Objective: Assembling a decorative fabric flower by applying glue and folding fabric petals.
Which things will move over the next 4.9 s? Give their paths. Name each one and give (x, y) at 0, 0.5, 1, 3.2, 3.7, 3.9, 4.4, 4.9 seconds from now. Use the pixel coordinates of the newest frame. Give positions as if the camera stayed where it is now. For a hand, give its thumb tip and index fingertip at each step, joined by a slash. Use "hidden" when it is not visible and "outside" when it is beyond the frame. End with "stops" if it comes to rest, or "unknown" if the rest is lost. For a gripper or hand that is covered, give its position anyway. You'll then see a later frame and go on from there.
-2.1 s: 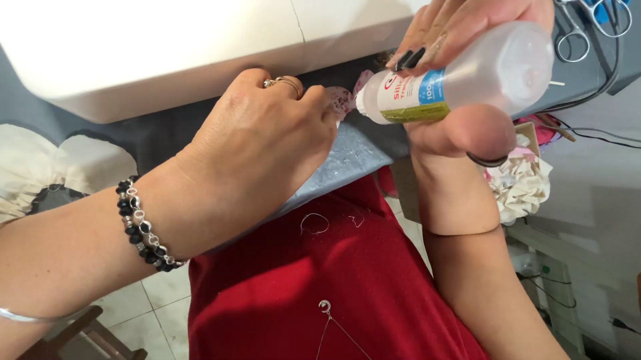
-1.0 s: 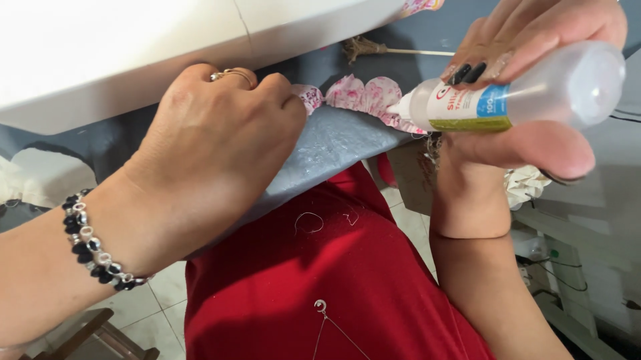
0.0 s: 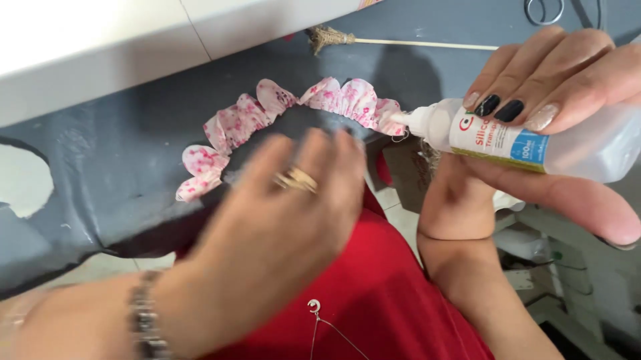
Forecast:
clear silicone glue bottle: (526, 138) (514, 149) outside hidden hidden hidden hidden hidden
pink floral fabric petal strip: (288, 99) (288, 99) (288, 99) (205, 120) (206, 114) (211, 125) stops
wooden stick with burlap tuft: (359, 40) (359, 40) (359, 40) hidden (255, 164) (259, 164) (259, 155) (257, 175)
left hand: (303, 186)/(337, 143) (357, 162)/(374, 134) (377, 165)/(383, 131) (167, 194)/(172, 209) (166, 206)/(182, 213) (165, 218)/(189, 227) (177, 237)/(204, 235) (183, 235)/(195, 243)
right hand: (618, 251)/(546, 117) (584, 247)/(527, 128) outside unknown

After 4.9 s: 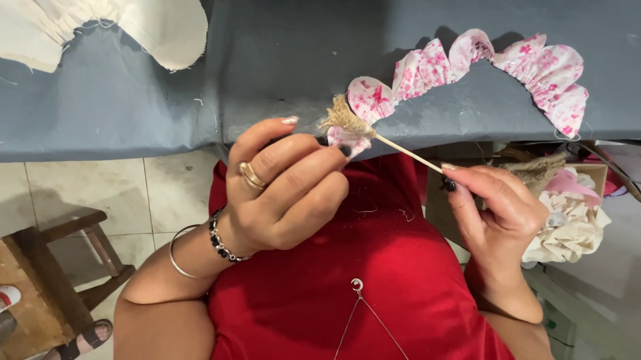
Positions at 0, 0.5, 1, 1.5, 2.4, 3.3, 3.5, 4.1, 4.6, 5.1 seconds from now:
pink floral fabric petal strip: (471, 47) (470, 49) (471, 49) (473, 47) (471, 46) (467, 73) (471, 75) (470, 93) (423, 133) (452, 152)
wooden stick with burlap tuft: (377, 136) (377, 134) (377, 136) (375, 141) (375, 140) (379, 174) (394, 182) (382, 181) (385, 200) (403, 209)
left hand: (337, 168)/(335, 182) (341, 178)/(344, 186) (334, 152)/(346, 154) (335, 149)/(350, 146) (328, 155)/(348, 158) (350, 178)/(360, 167) (367, 183)/(373, 166) (373, 189)/(371, 166) (374, 193)/(375, 176) (371, 187)/(375, 177)
right hand: (455, 178)/(453, 169) (454, 177)/(451, 168) (455, 176)/(452, 167) (453, 184)/(450, 176) (446, 180)/(442, 173) (431, 181)/(429, 177) (424, 181)/(422, 177) (414, 178)/(413, 172) (430, 164)/(414, 152) (406, 166)/(410, 183)

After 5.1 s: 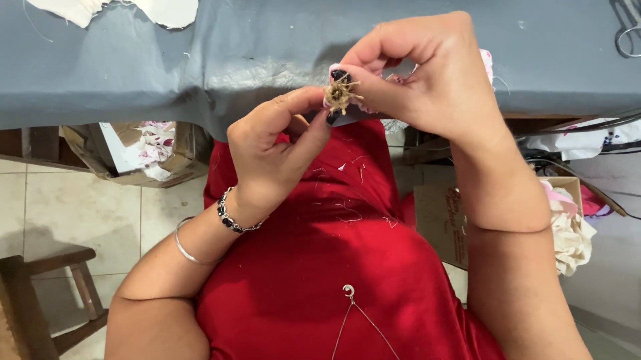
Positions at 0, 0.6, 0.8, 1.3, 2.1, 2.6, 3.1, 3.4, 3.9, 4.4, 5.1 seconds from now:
pink floral fabric petal strip: (386, 80) (367, 112) (360, 111) (373, 116) (346, 152) (358, 146) (348, 122) (352, 128) (369, 122) (356, 140) (344, 135)
wooden stick with burlap tuft: (340, 96) (335, 112) (334, 112) (345, 118) (348, 132) (355, 130) (352, 113) (349, 101) (354, 109) (363, 128) (362, 134)
left hand: (324, 110)/(324, 95) (320, 120)/(319, 108) (316, 122)/(314, 111) (332, 127)/(325, 122) (339, 137)/(323, 140) (338, 135)/(334, 121) (332, 128)/(334, 115) (333, 119)/(331, 111) (336, 123)/(336, 113) (340, 133)/(343, 125) (334, 136)/(330, 136)
right hand: (340, 66)/(346, 82) (367, 101)/(352, 90) (348, 131)/(354, 84) (355, 126)/(365, 92) (359, 139)/(386, 107) (362, 134)/(405, 101) (367, 128)/(396, 104) (390, 133)/(389, 83) (377, 112)/(375, 106) (370, 114)/(358, 115) (361, 139)/(354, 127)

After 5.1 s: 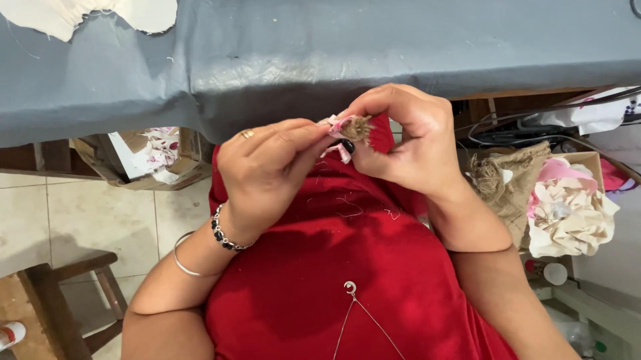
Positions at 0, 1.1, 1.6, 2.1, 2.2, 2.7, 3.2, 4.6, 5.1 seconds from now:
pink floral fabric petal strip: (337, 130) (342, 128) (337, 127) (332, 125) (331, 128) (328, 130) (331, 143) (334, 135) (329, 133)
wooden stick with burlap tuft: (355, 128) (345, 104) (339, 105) (336, 112) (335, 116) (344, 132) (350, 141) (340, 130) (331, 122)
left hand: (326, 132)/(322, 133) (324, 128)/(326, 113) (318, 127)/(318, 112) (316, 126)/(311, 118) (314, 127)/(309, 119) (310, 138)/(320, 131) (328, 151)/(326, 125) (319, 143)/(324, 133) (314, 137)/(316, 130)
right hand: (355, 133)/(346, 121) (360, 141)/(353, 86) (353, 114)/(355, 107) (348, 127)/(345, 99) (346, 130)/(339, 110) (331, 145)/(342, 120) (341, 148)/(342, 135) (346, 121)/(350, 118) (342, 145)/(338, 123)

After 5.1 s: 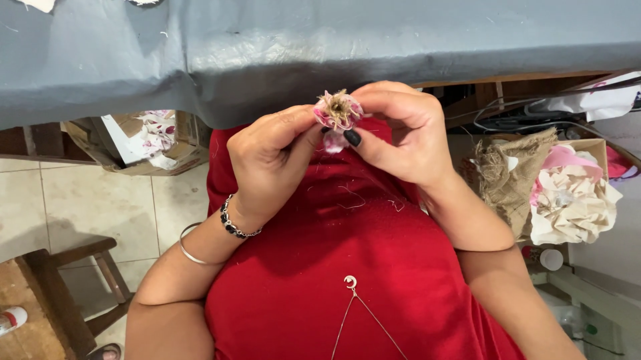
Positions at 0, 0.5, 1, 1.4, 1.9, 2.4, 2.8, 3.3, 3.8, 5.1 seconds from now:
pink floral fabric petal strip: (337, 118) (342, 117) (340, 129) (330, 109) (349, 112) (342, 127) (337, 121) (338, 124) (345, 137) (352, 120)
wooden stick with burlap tuft: (339, 106) (357, 117) (348, 120) (327, 92) (327, 90) (342, 118) (344, 118) (355, 124) (357, 126) (340, 106)
left hand: (320, 122)/(323, 114) (331, 131)/(331, 119) (331, 135)/(339, 117) (320, 121)/(322, 103) (322, 120)/(324, 103) (329, 125)/(331, 108) (330, 126)/(331, 111) (325, 128)/(331, 117) (336, 145)/(337, 119) (324, 124)/(323, 107)
right hand: (351, 131)/(346, 108) (351, 123)/(352, 110) (358, 131)/(353, 102) (347, 134)/(357, 93) (348, 146)/(364, 98) (367, 111)/(363, 105) (358, 121)/(352, 108) (350, 128)/(353, 110) (358, 140)/(352, 123) (366, 106)/(357, 103)

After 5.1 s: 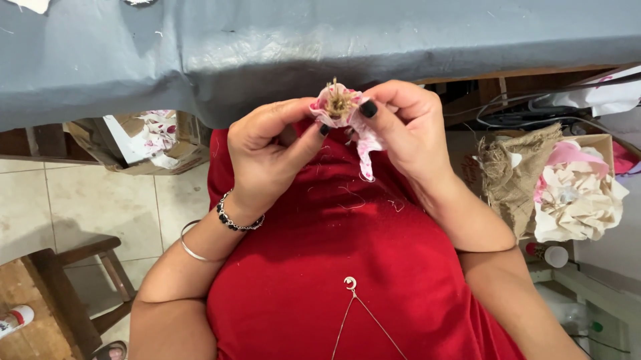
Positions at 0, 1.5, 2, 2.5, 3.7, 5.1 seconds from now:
pink floral fabric petal strip: (351, 118) (344, 122) (337, 121) (346, 137) (331, 115) (342, 127)
wooden stick with burlap tuft: (338, 104) (341, 106) (351, 123) (364, 127) (342, 103) (346, 120)
left hand: (322, 122)/(320, 106) (324, 122)/(323, 108) (327, 129)/(326, 121) (334, 145)/(333, 114) (324, 124)/(320, 112) (329, 136)/(331, 113)
right hand: (364, 103)/(355, 100) (359, 118)/(346, 98) (345, 130)/(344, 109) (363, 140)/(344, 125) (350, 121)/(351, 104) (348, 136)/(346, 108)

